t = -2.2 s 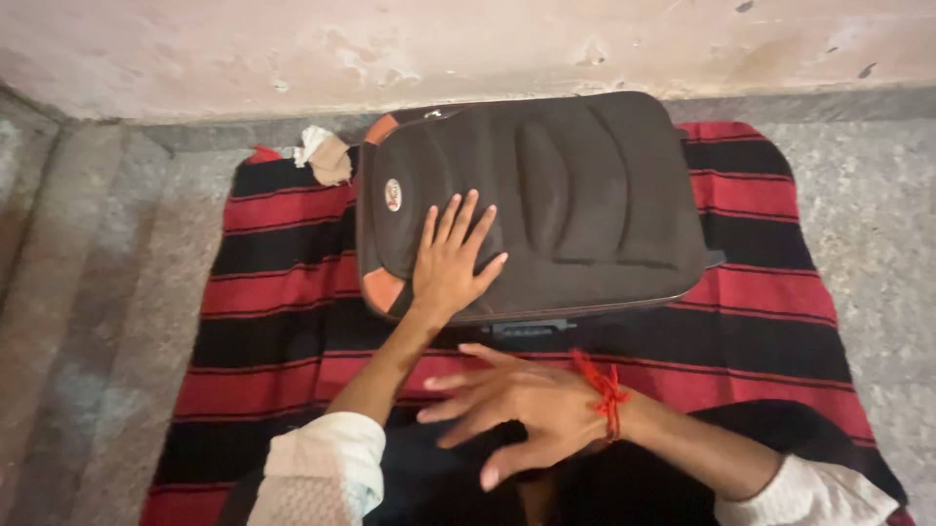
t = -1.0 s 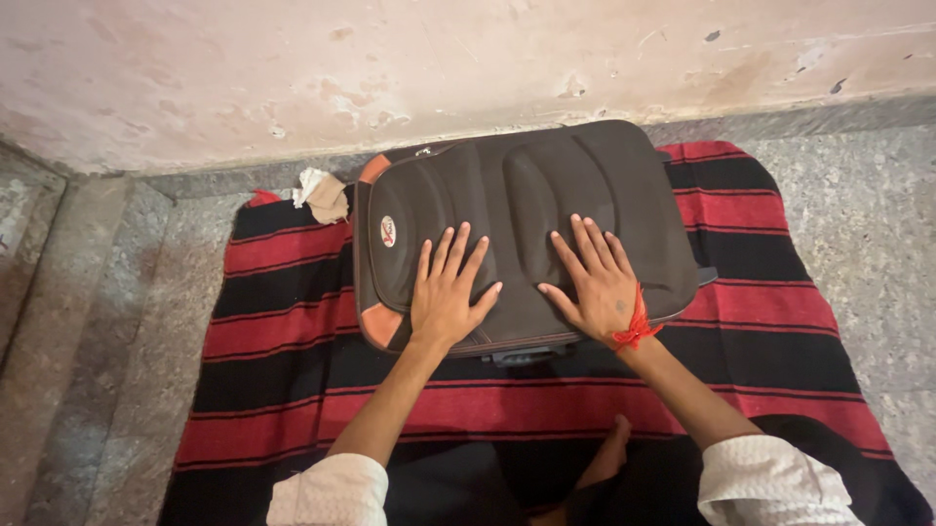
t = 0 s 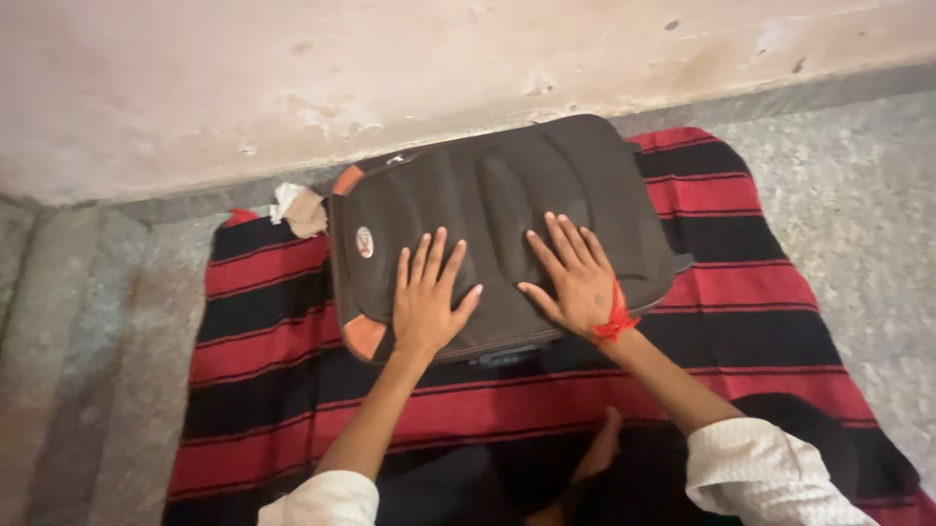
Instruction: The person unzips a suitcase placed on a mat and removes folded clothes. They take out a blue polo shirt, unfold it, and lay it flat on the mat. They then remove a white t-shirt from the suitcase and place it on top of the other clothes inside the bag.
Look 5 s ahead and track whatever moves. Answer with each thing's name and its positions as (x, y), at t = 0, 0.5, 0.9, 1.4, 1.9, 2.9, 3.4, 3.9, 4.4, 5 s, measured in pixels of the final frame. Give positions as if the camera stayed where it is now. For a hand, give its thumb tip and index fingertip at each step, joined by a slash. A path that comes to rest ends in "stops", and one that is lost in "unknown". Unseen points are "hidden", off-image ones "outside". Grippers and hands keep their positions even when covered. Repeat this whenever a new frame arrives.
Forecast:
left hand: (478, 289)/(460, 241) (479, 290)/(460, 239) (485, 290)/(458, 237) (483, 291)/(458, 239) (476, 276)/(461, 226) (484, 357)/(464, 256) (476, 360)/(474, 260) stops
right hand: (520, 286)/(531, 231) (528, 287)/(540, 232) (529, 284)/(549, 228) (527, 287)/(548, 230) (525, 288)/(537, 224) (684, 272)/(662, 221) (669, 234)/(663, 222) (683, 252)/(674, 248) (693, 266)/(678, 258) (685, 309)/(682, 310)

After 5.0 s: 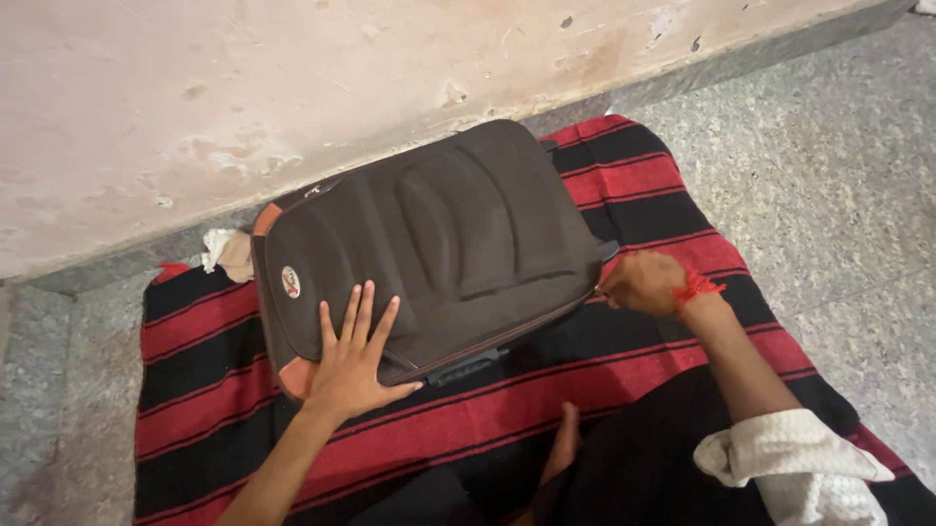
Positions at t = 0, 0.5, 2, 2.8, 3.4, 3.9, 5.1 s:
dark brown suitcase: (427, 260) (434, 255) (438, 262) (426, 264) (434, 262) (442, 257) (447, 253)
left hand: (418, 390)/(395, 294) (421, 387)/(396, 295) (515, 361)/(523, 370) (461, 383)/(469, 392) (390, 418)/(397, 428) (326, 427)/(323, 440) (268, 388)/(270, 386)
right hand: (615, 298)/(613, 299) (575, 344)/(565, 333) (540, 341)/(506, 290) stops

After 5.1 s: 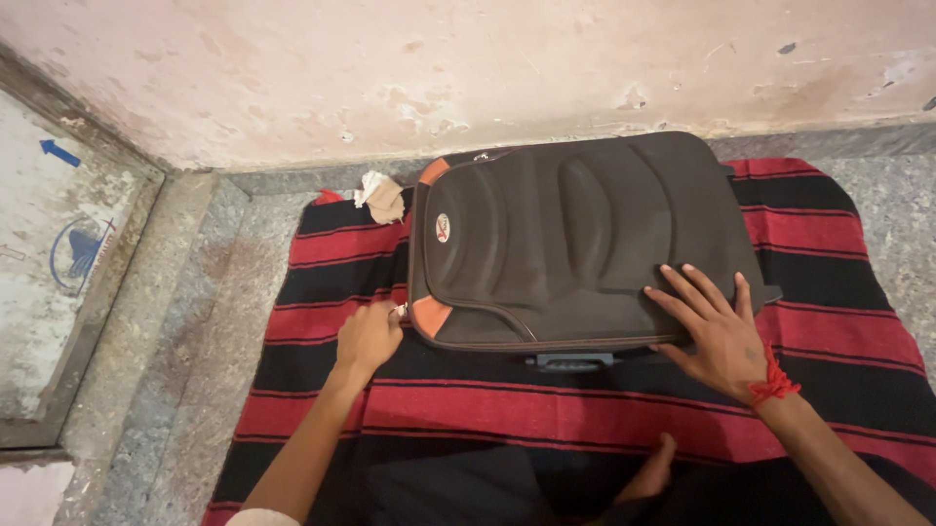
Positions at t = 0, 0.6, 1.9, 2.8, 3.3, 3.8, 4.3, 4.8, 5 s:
left hand: (394, 313)/(394, 312) (401, 282)/(406, 276) (393, 282)/(397, 283) (381, 239)/(379, 242) (387, 203)/(384, 212) (399, 166)/(392, 168) (446, 144)/(432, 146) (455, 167)/(439, 156) (468, 194)/(448, 171)
right hand: (658, 351)/(646, 288) (658, 354)/(648, 284) (665, 448)/(670, 434) (616, 333)/(626, 282) (632, 326)/(632, 293) stops

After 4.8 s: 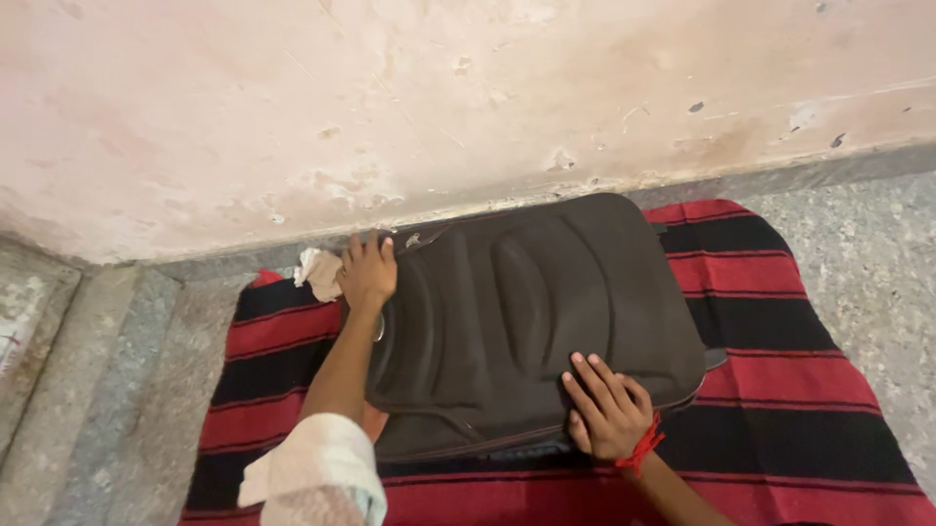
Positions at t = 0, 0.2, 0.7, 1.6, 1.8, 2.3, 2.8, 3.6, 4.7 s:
dark brown suitcase: (521, 329) (521, 329) (521, 329) (513, 332) (514, 336) (514, 335) (516, 371) (504, 276) (476, 275)
left hand: (388, 244)/(373, 233) (404, 270)/(382, 248) (398, 354)/(360, 326) (372, 371)/(373, 372) (369, 371)/(367, 374) (360, 367)/(341, 368) (269, 370)/(311, 339) (273, 220)/(278, 194) (361, 334)/(342, 345)
right hand: (577, 404)/(569, 371) (579, 403)/(569, 368) (610, 358)/(605, 319) (679, 324)/(672, 329) (678, 327)/(671, 326) (694, 337)/(690, 323) (749, 359)/(710, 313) (670, 202)/(655, 160) (606, 330)/(643, 293)

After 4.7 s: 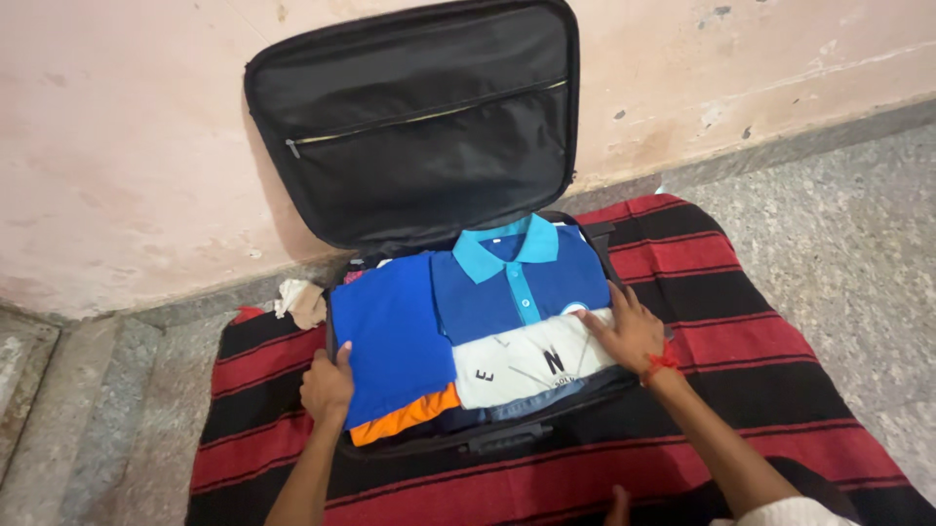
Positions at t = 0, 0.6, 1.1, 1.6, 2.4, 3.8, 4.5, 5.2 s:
blue polo shirt with turquoise collar: (519, 285) (519, 285) (519, 285) (519, 285) (519, 285) (500, 318) (474, 375) (450, 399)
left hand: (347, 345)/(328, 360) (342, 354)/(328, 363) (359, 342)/(316, 318) (409, 362)/(397, 328) (410, 358)/(398, 326) (492, 355)/(471, 324) (424, 361)/(449, 338) (450, 364)/(469, 342)
right hand: (578, 313)/(608, 278) (578, 308)/(604, 271) (579, 314)/(602, 279) (546, 247)/(571, 201) (526, 336)/(520, 276) (535, 346)/(539, 325) (521, 354)/(547, 283) (496, 385)/(493, 350)

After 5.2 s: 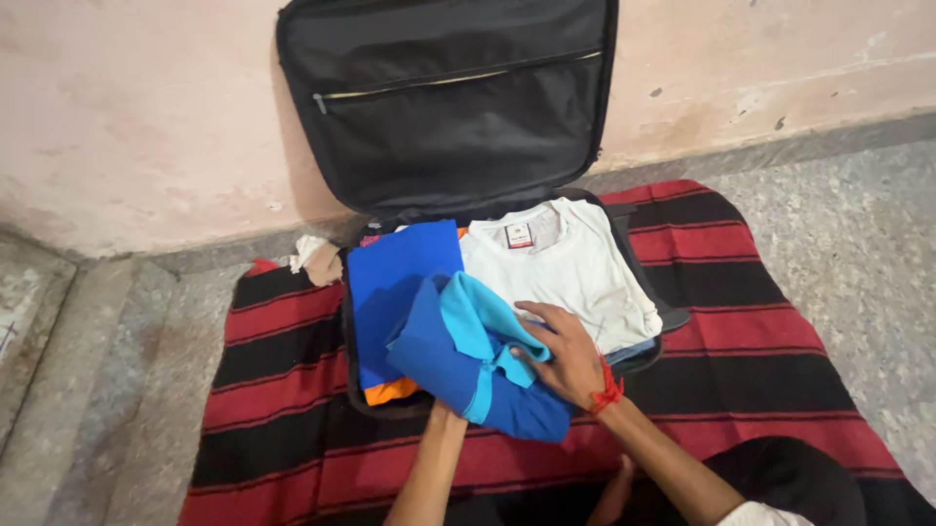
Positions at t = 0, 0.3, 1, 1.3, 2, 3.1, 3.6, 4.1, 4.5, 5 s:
blue polo shirt with turquoise collar: (475, 358) (478, 358) (486, 358) (460, 308) (476, 325) (479, 291) (525, 306) (526, 293) stops
left hand: (466, 331)/(485, 312) (469, 331)/(490, 312) (455, 326)/(485, 308) (434, 289)/(469, 272) (413, 290)/(406, 274) (408, 332)/(401, 329) (436, 340)/(421, 346) (525, 365)/(492, 314) (524, 330)/(503, 303) (456, 307)/(458, 298)
right hand: (513, 353)/(513, 319) (519, 349)/(512, 327) (489, 400)/(495, 322) (501, 340)/(482, 286) (561, 346)/(531, 331) (564, 255)/(558, 260) (642, 284)/(650, 274) (596, 283)/(602, 242) (569, 309)/(574, 271) (577, 309)/(576, 266)

